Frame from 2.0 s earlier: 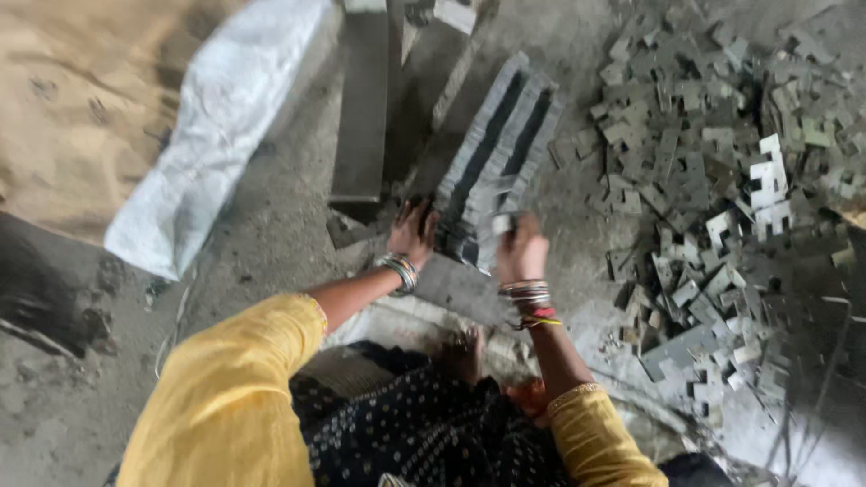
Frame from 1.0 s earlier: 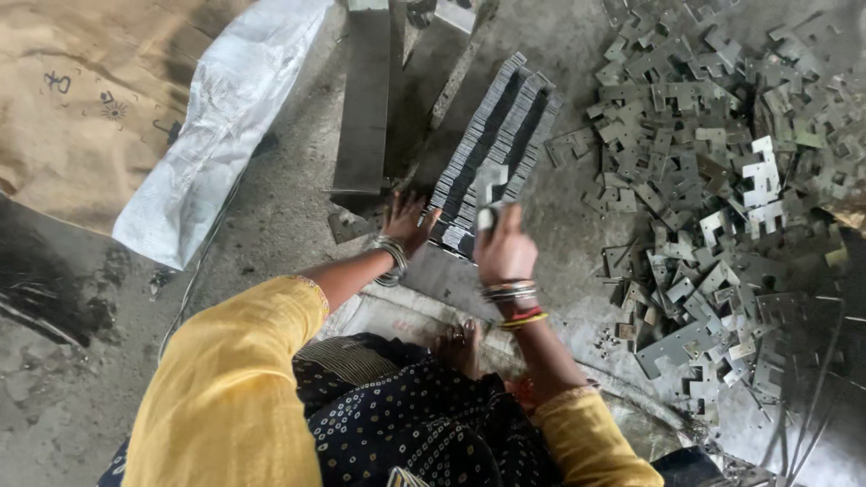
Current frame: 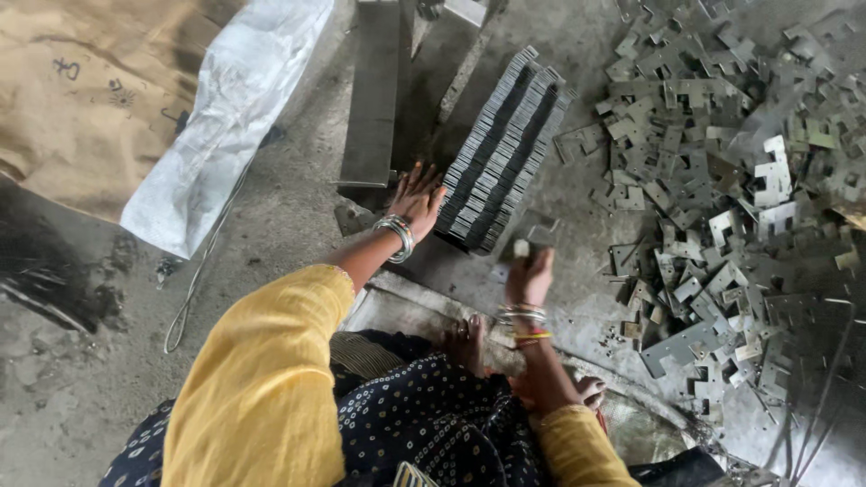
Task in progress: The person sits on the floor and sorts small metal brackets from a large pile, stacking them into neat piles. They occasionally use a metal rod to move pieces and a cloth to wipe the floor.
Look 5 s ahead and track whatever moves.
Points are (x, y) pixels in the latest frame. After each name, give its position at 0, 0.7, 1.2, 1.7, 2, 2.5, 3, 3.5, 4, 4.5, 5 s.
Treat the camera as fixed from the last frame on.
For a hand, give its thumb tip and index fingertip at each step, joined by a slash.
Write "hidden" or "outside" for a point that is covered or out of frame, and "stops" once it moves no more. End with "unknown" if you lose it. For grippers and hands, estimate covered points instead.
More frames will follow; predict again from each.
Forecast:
E-shaped metal plate bunch: (528, 241) (555, 307) (580, 368) (580, 368) (580, 368) (580, 368) (588, 383) (614, 367) outside outside outside
left hand: (440, 189)/(437, 172) (444, 211)/(424, 192) (441, 222)/(424, 194) (448, 216)/(432, 179) (444, 211)/(442, 188) (444, 202)/(429, 183) (495, 265)/(499, 211) (545, 313)/(554, 280) (624, 345)/(642, 319) (669, 347)/(688, 314) (664, 383)/(701, 355)
right hand: (520, 249)/(528, 245) (446, 255)/(456, 218) (443, 268)/(482, 220) (467, 246)/(517, 223) (461, 247)/(522, 223) (450, 246)/(512, 210) (580, 348)/(595, 338) (599, 363)/(611, 326) outside outside outside

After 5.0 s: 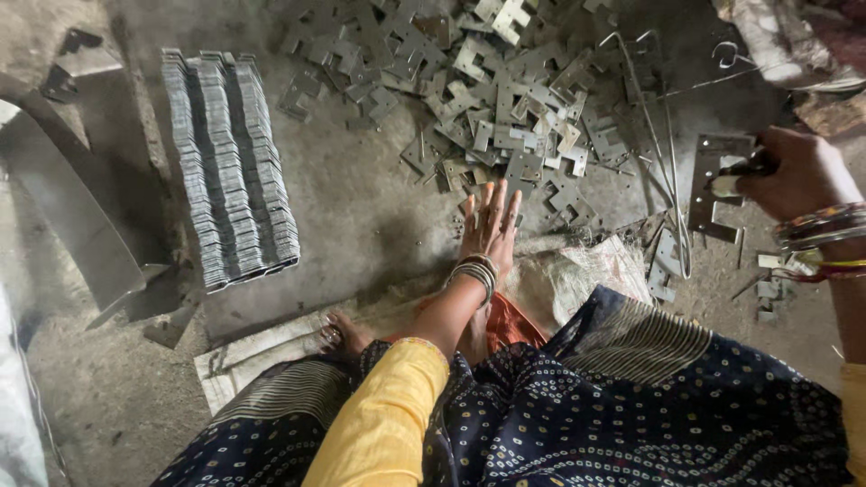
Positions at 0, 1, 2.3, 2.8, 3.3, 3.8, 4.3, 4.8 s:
E-shaped metal plate bunch: (717, 187) (716, 179) (699, 183) (642, 188) (618, 198) (616, 196) (622, 202) (466, 197)
left hand: (515, 229)/(519, 187) (507, 224)/(501, 184) (493, 221)/(477, 183) (475, 171)/(449, 143) (498, 174)/(482, 163) (515, 242)/(517, 208) (508, 250)/(506, 215) (439, 148)/(490, 177)
right hand: (741, 182)/(763, 167) (732, 175)/(753, 158) (710, 175)/(711, 140) (660, 182)/(652, 158) (634, 189)/(627, 160) (633, 190)/(618, 168) (627, 193)/(612, 177) (550, 165)/(513, 147)

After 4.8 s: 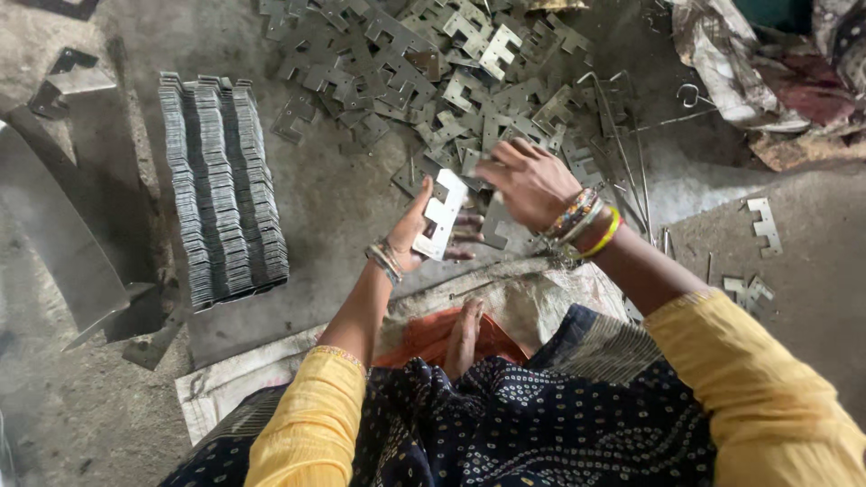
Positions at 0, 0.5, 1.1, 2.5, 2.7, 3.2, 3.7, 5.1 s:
E-shaped metal plate bunch: (440, 214) (421, 221) (420, 209) (409, 216) (412, 218) (407, 212) (403, 209) (389, 205)
E-shaped metal plate: hidden hidden hidden (527, 143) (519, 143) (485, 168) hidden hidden
left hand: (417, 178)/(465, 204) (410, 201)/(432, 204) (408, 201)/(419, 194) (398, 197)/(415, 195) (406, 196)/(415, 195) (387, 201)/(393, 193) (370, 191)/(409, 189) (355, 180)/(394, 185)
right hand: (517, 192)/(484, 176) (510, 208)/(495, 208) (483, 190)/(495, 179) (533, 180)/(534, 159) (534, 170)/(527, 156) (507, 167)/(492, 147) (467, 165)/(470, 155) (521, 343)/(489, 313)

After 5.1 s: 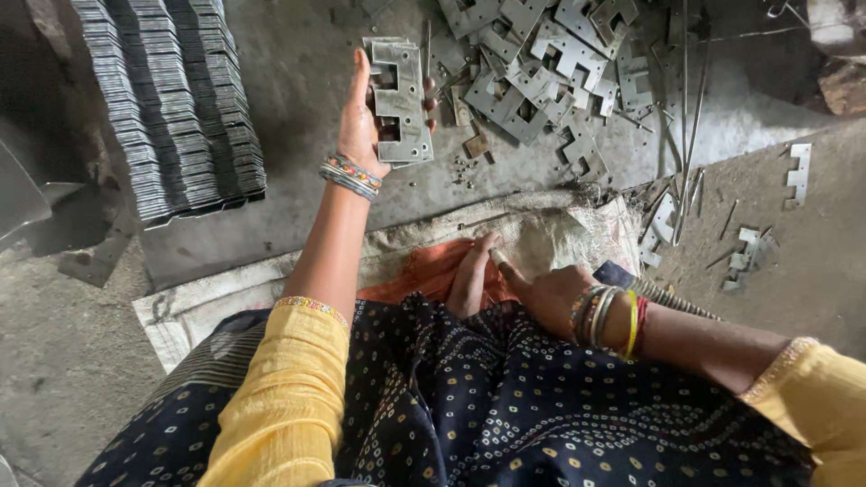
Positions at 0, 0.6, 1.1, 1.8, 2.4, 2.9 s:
E-shaped metal plate bunch: (399, 103) (402, 106) (399, 103) (419, 96) (397, 141) (353, 161)
left hand: (352, 54)/(409, 70) (354, 56)/(413, 72) (345, 56)/(411, 70) (417, 130)/(409, 106) (344, 66)/(369, 69) (170, 218)/(136, 185)
right hand: (533, 304)/(501, 261) (531, 268)/(516, 210) (469, 221)/(448, 173) (484, 161)/(509, 99) (416, 174)/(407, 127) (395, 178)/(383, 125)

